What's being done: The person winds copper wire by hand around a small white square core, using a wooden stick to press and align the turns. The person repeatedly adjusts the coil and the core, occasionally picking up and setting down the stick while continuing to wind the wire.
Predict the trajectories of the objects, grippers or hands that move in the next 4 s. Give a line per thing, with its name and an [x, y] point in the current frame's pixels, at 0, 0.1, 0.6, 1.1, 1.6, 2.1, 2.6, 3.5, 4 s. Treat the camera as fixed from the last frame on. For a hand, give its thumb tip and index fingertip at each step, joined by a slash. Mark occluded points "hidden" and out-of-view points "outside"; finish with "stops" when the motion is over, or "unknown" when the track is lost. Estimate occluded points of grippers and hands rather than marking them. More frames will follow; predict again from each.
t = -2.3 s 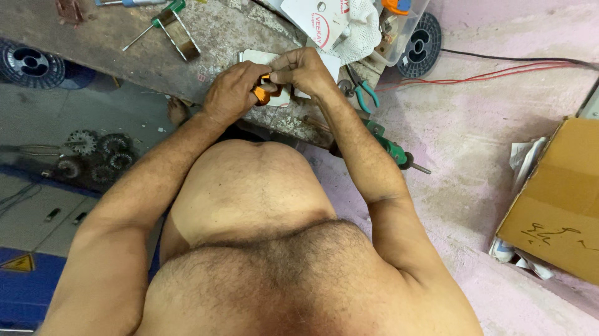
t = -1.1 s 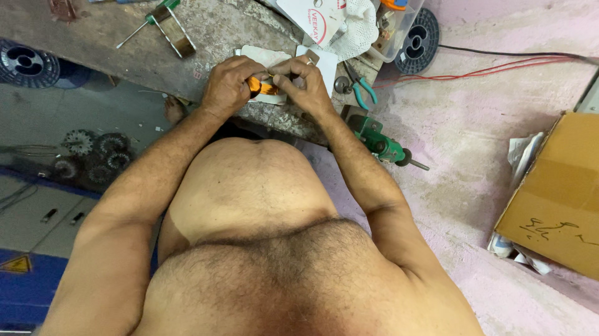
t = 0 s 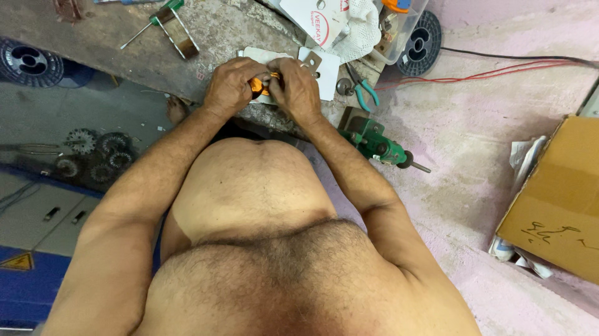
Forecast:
left hand: [249, 74]/[266, 69] [250, 75]/[265, 70] [252, 74]/[265, 73] [258, 74]/[262, 66] [253, 78]/[263, 73] [258, 78]/[265, 68] [259, 82]/[266, 68] [257, 73]/[265, 69] [265, 76]/[267, 67]
right hand: [274, 80]/[275, 65] [274, 79]/[273, 62] [272, 79]/[274, 49] [273, 79]/[278, 71] [275, 79]/[280, 72] [274, 79]/[279, 72] [272, 78]/[280, 70] [274, 79]/[284, 58] [277, 81]/[293, 49]

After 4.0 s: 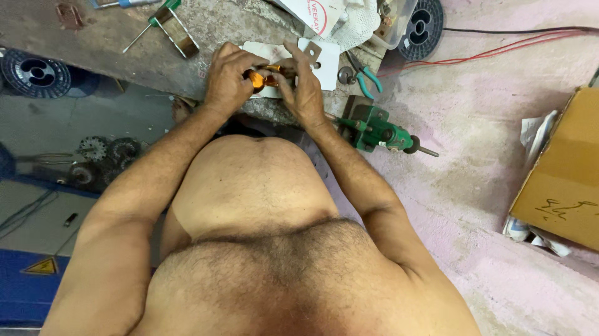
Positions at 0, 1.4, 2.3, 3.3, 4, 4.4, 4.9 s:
beige card with hole and red logo: [267, 62] [283, 75] [327, 61] stops
white square card with hole: [319, 64] [328, 64] [274, 71] stops
small brown wooden plate with hole: [312, 52] [318, 56] [281, 77] stops
left hand: [263, 70]/[264, 61] [264, 80]/[267, 78] [257, 80]/[269, 80] [259, 86]/[269, 83] [268, 79]/[274, 62] [263, 85]/[276, 64] [257, 80]/[270, 70]
right hand: [275, 74]/[290, 41] [308, 80]/[310, 59] [286, 79]/[292, 74] [283, 77]/[289, 74] [283, 82]/[289, 77] [284, 84]/[287, 78] [277, 79]/[297, 48]

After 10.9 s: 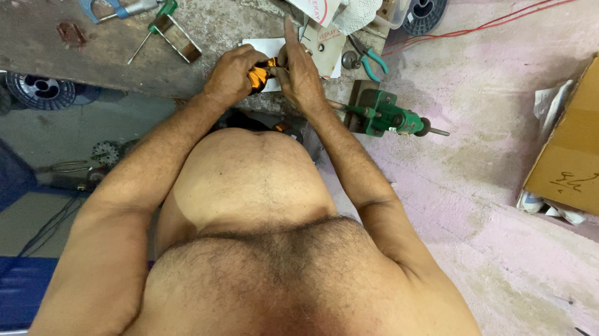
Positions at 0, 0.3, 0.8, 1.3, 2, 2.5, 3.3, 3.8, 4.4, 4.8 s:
left hand: [249, 73]/[265, 59] [249, 73]/[265, 60] [248, 74]/[265, 60] [253, 76]/[264, 60] [247, 75]/[263, 59] [245, 71]/[265, 45] stops
right hand: [278, 70]/[289, 20] [281, 70]/[290, 20] [280, 68]/[287, 19] [282, 62]/[281, 18] [273, 65]/[277, 19] [276, 58]/[279, 21] [276, 62]/[273, 22] [273, 59]/[271, 23] [278, 61]/[272, 26] [288, 69]/[271, 35]

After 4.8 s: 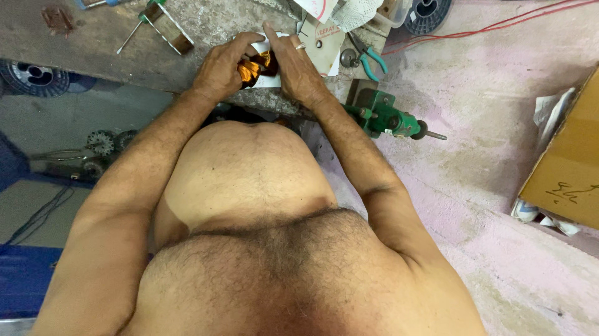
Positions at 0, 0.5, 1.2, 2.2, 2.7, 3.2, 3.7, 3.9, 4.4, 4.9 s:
left hand: [243, 63]/[260, 37] [243, 65]/[260, 38] [241, 63]/[261, 39] [245, 63]/[258, 37] [243, 66]/[259, 38] [243, 63]/[260, 42] [247, 61]/[261, 51] [245, 64]/[255, 53] stops
right hand: [287, 62]/[270, 26] [272, 53]/[268, 14] [276, 52]/[266, 14] [280, 58]/[279, 22] [274, 54]/[277, 15] [264, 46]/[272, 2] [281, 61]/[292, 25] [279, 66]/[292, 30] [283, 59]/[298, 23] [281, 56]/[296, 17]

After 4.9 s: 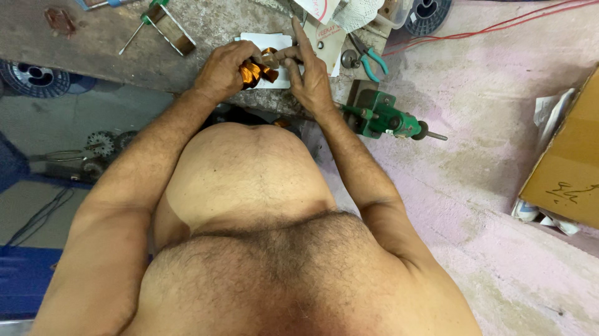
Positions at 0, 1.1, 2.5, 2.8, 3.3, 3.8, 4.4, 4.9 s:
copper wire coil bundle: [256, 70] [254, 69] [247, 68] [243, 67] [244, 67] [253, 67] [253, 75] [254, 73]
small brown wooden plate with hole: [271, 61] [275, 61] [247, 10] stops
left hand: [247, 67]/[256, 59] [247, 68]/[254, 57] [237, 65]/[243, 46] [236, 61]/[242, 45] [235, 62]/[243, 53] [237, 69]/[249, 54] [249, 68]/[251, 64] [249, 55]/[253, 52]
right hand: [282, 58]/[297, 21] [287, 67]/[306, 24] [260, 61]/[254, 47] [261, 60]/[255, 50] [255, 58]/[251, 55] outside outside outside

